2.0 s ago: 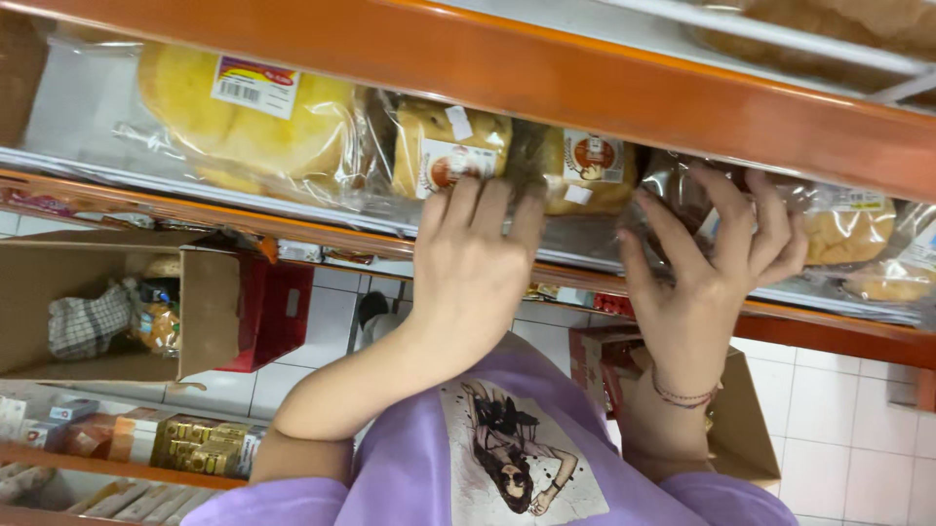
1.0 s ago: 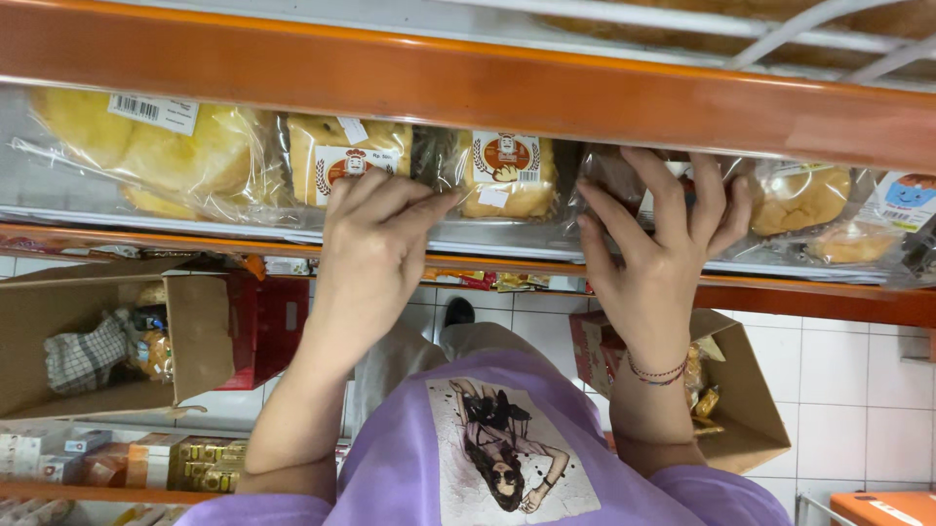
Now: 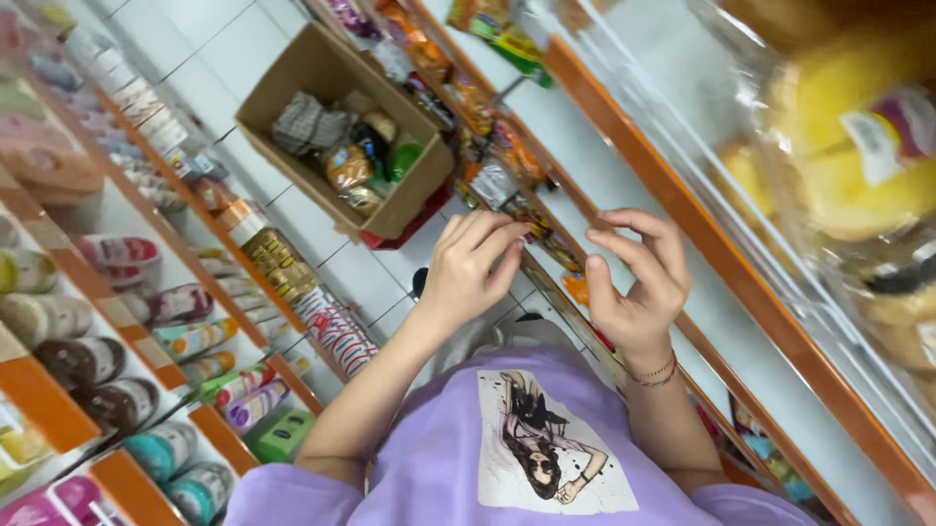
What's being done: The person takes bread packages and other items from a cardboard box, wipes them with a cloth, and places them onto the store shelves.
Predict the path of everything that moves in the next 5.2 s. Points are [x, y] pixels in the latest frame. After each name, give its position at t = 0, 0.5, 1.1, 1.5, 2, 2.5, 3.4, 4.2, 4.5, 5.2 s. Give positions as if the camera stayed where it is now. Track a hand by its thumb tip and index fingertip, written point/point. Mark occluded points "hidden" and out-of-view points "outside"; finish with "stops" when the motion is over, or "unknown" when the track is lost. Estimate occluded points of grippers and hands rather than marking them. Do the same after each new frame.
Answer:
chocolate-sprinkle bread loaf pack with blue label: [347, 165] [347, 165] [347, 165] [386, 155] [389, 158] [358, 129] outside outside outside [448, 34]
checkered cloth: [309, 124] [309, 124] [309, 124] [309, 124] [309, 124] [309, 124] hidden hidden hidden [418, 55]
left hand: [516, 244]/[523, 228] [345, 167]/[346, 162] [399, 175]/[370, 163] [384, 177]/[375, 170] [390, 169]/[374, 180] [384, 153]/[368, 171] [240, 53]/[227, 11] outside outside [418, 65]/[413, 58]
right hand: [593, 250]/[594, 233] [392, 93]/[384, 81] [412, 129]/[406, 121] [418, 141]/[411, 135] [416, 154]/[410, 149] [412, 154]/[408, 150] [326, 60]/[348, 43] [269, 71]/[318, 7] [321, 78]/[363, 16] [481, 106]/[514, 64]

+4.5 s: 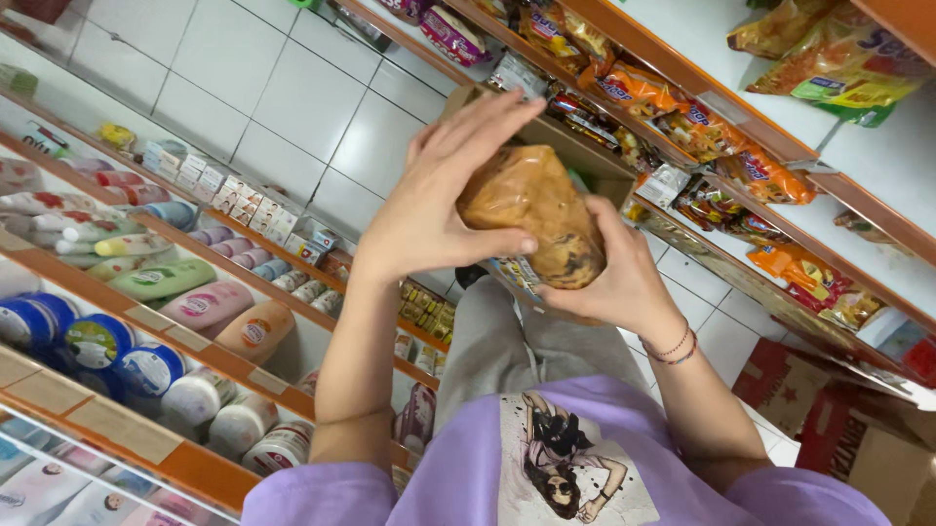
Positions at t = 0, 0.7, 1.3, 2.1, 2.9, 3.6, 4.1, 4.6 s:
chocolate-sprinkle bread loaf pack with blue label: [532, 219] [636, 142] [603, 119] [602, 114] [587, 131] [533, 109] [619, 70] [531, 34]
olive green cloth: hidden hidden hidden [456, 165] [521, 113] [454, 87] [397, 181] outside
checkered cloth: hidden [489, 122] [459, 164] [440, 188] hidden hidden hidden hidden
left hand: [520, 243]/[515, 123] [496, 138]/[483, 129] [501, 172]/[498, 156] [481, 157]/[471, 158] [549, 229]/[539, 113] [482, 151]/[500, 40] [365, 131]/[394, 125] outside
right hand: [541, 290]/[567, 203] [654, 198]/[663, 128] [636, 183]/[649, 128] [634, 183]/[650, 137] [622, 197]/[592, 154] [560, 161]/[554, 115] [671, 115]/[648, 96] [616, 113]/[564, 77]

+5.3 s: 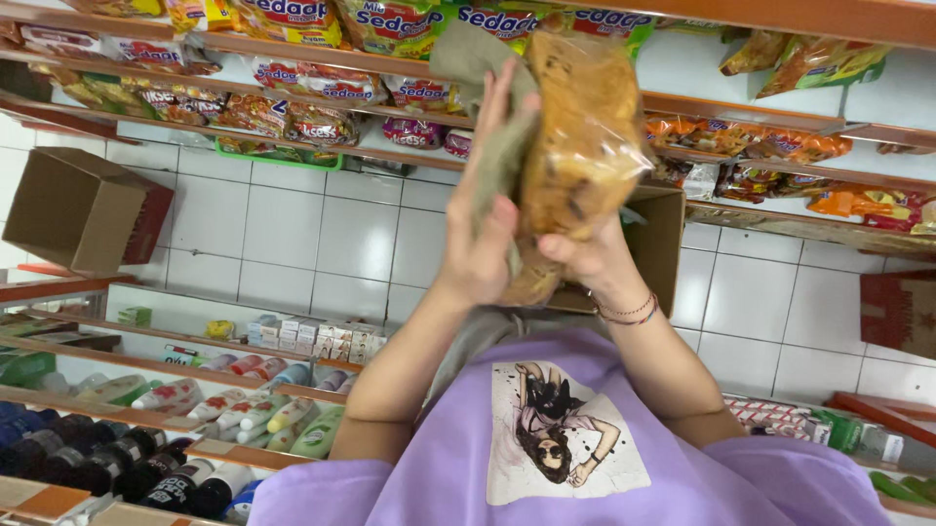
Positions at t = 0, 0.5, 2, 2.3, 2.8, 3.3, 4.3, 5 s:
chocolate-sprinkle bread loaf pack with blue label: [576, 158] [609, 198] [597, 188] [649, 157] [668, 186] [643, 257] [774, 232] [716, 239]
olive green cloth: [490, 139] [537, 143] [503, 218] [477, 214] [594, 256] [718, 214] [603, 284] [559, 220]
left hand: [514, 196]/[533, 107] [576, 220]/[581, 129] [511, 246]/[523, 179] [450, 217]/[476, 187] [629, 346]/[644, 290] [713, 308]/[781, 227] [587, 335]/[610, 318] [568, 242]/[552, 210]
right hand: [546, 249]/[557, 137] [637, 231]/[585, 133] [618, 180]/[615, 143] [717, 160]/[670, 117] [759, 187]/[675, 138] [721, 225]/[653, 176] [833, 257]/[799, 211] [759, 232]/[722, 213]

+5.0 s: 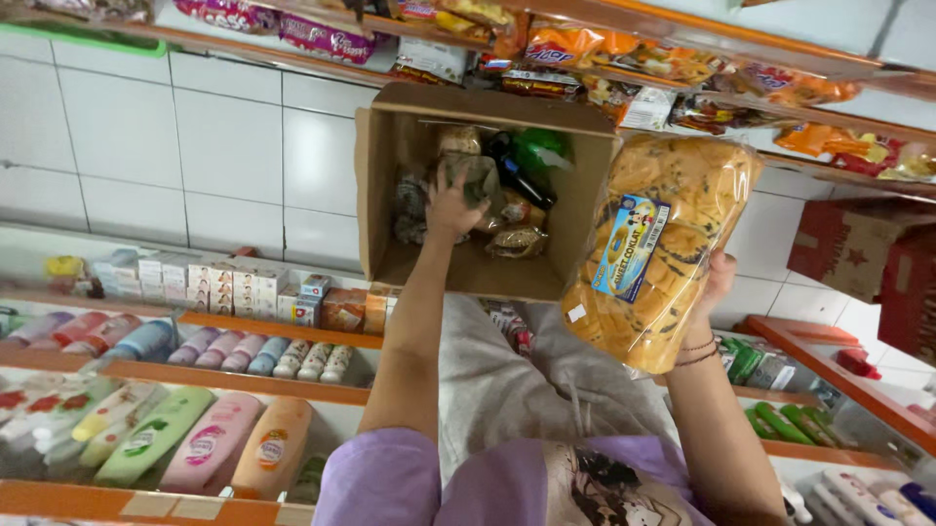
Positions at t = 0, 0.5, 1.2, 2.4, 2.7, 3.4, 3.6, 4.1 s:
chocolate-sprinkle bread loaf pack with blue label: [661, 251] [617, 260] [573, 249] outside [910, 282] [825, 281] [775, 420] [720, 390]
olive green cloth: [471, 181] [468, 207] stops
checkered cloth: [411, 209] [427, 218] outside [590, 343] [593, 320] [805, 467] outside [663, 284]
left hand: [484, 207]/[463, 164] [434, 215]/[404, 200] outside/[632, 500] [569, 409]/[566, 286] [630, 432]/[625, 336] outside outside [687, 415]/[717, 376]
right hand: [720, 252]/[674, 213] [679, 243]/[633, 214] [637, 297]/[582, 240] outside [880, 297]/[847, 209] [903, 343]/[777, 237] [823, 421]/[773, 282] [767, 393]/[690, 310]

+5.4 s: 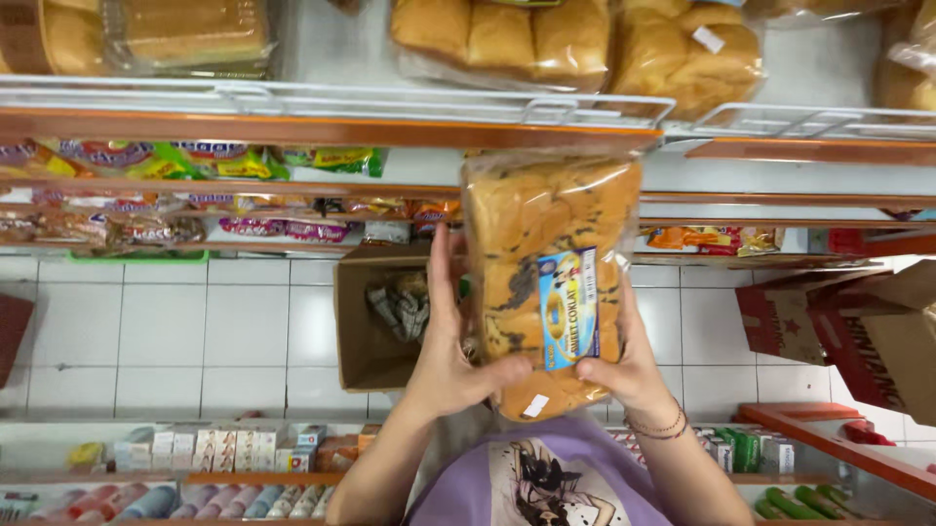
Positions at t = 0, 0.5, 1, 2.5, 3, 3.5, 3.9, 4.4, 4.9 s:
chocolate-sprinkle bread loaf pack with blue label: [553, 281] [730, 28] outside outside hidden hidden hidden hidden hidden
olive green cloth: [411, 300] [411, 300] [411, 300] [411, 300] [411, 300] [411, 300] [411, 300] [411, 270] [452, 298]
left hand: [533, 373]/[450, 231] [665, 207]/[653, 58] [690, 88]/outside [616, 73]/[607, 10] [468, 355]/[464, 337] [462, 326]/[451, 309] [422, 319]/[417, 314] [407, 292]/[409, 290] [437, 323]/[445, 318]
right hand: [575, 364]/[602, 258] [784, 95]/[761, 37] [729, 99]/[805, 32] [732, 72]/[777, 39] [550, 271]/[557, 256] [497, 291]/[497, 281] [501, 286]/[500, 278] [490, 295]/[486, 285] [469, 274]/[451, 279]

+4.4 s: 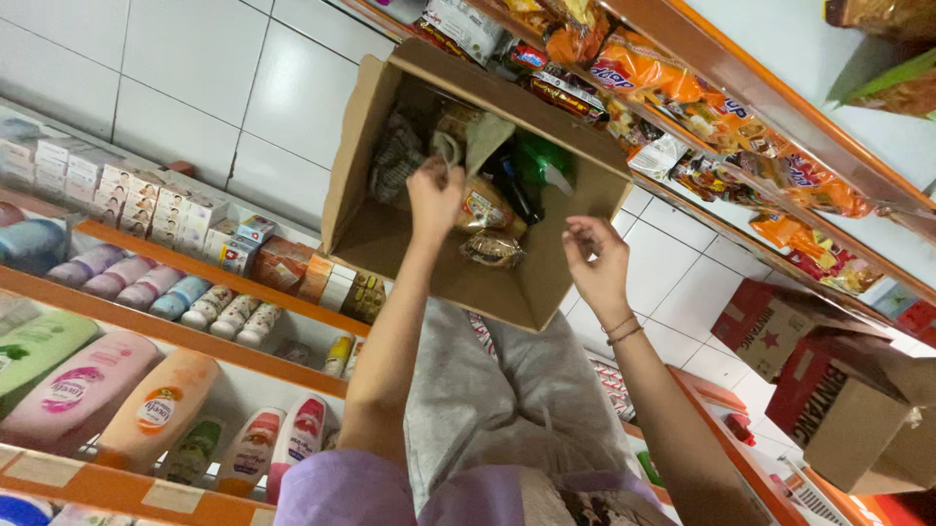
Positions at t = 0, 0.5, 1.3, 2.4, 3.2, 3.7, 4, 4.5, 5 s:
olive green cloth: [475, 142] [537, 237] [451, 221] hidden hidden hidden hidden hidden hidden
checkered cloth: [395, 158] [395, 158] [395, 158] [395, 158] [430, 170] [498, 209] [446, 340] outside outside
green spray bottle: [543, 162] [543, 162] [546, 146] [444, 200] [370, 239] [330, 237] [303, 386] outside outside
left hand: [456, 170]/[457, 164] [515, 276]/[525, 269] [452, 231]/[439, 204] [440, 234]/[389, 183] [322, 264]/[262, 219] [269, 316]/[173, 219] outside/[84, 525] outside outside
right hand: [567, 237]/[569, 222] [565, 204]/[532, 193] [538, 191]/[564, 142] [455, 239]/[447, 215] [420, 166]/[425, 145] [582, 186]/[553, 167] [529, 298]/[506, 212] [408, 471]/[353, 485] outside

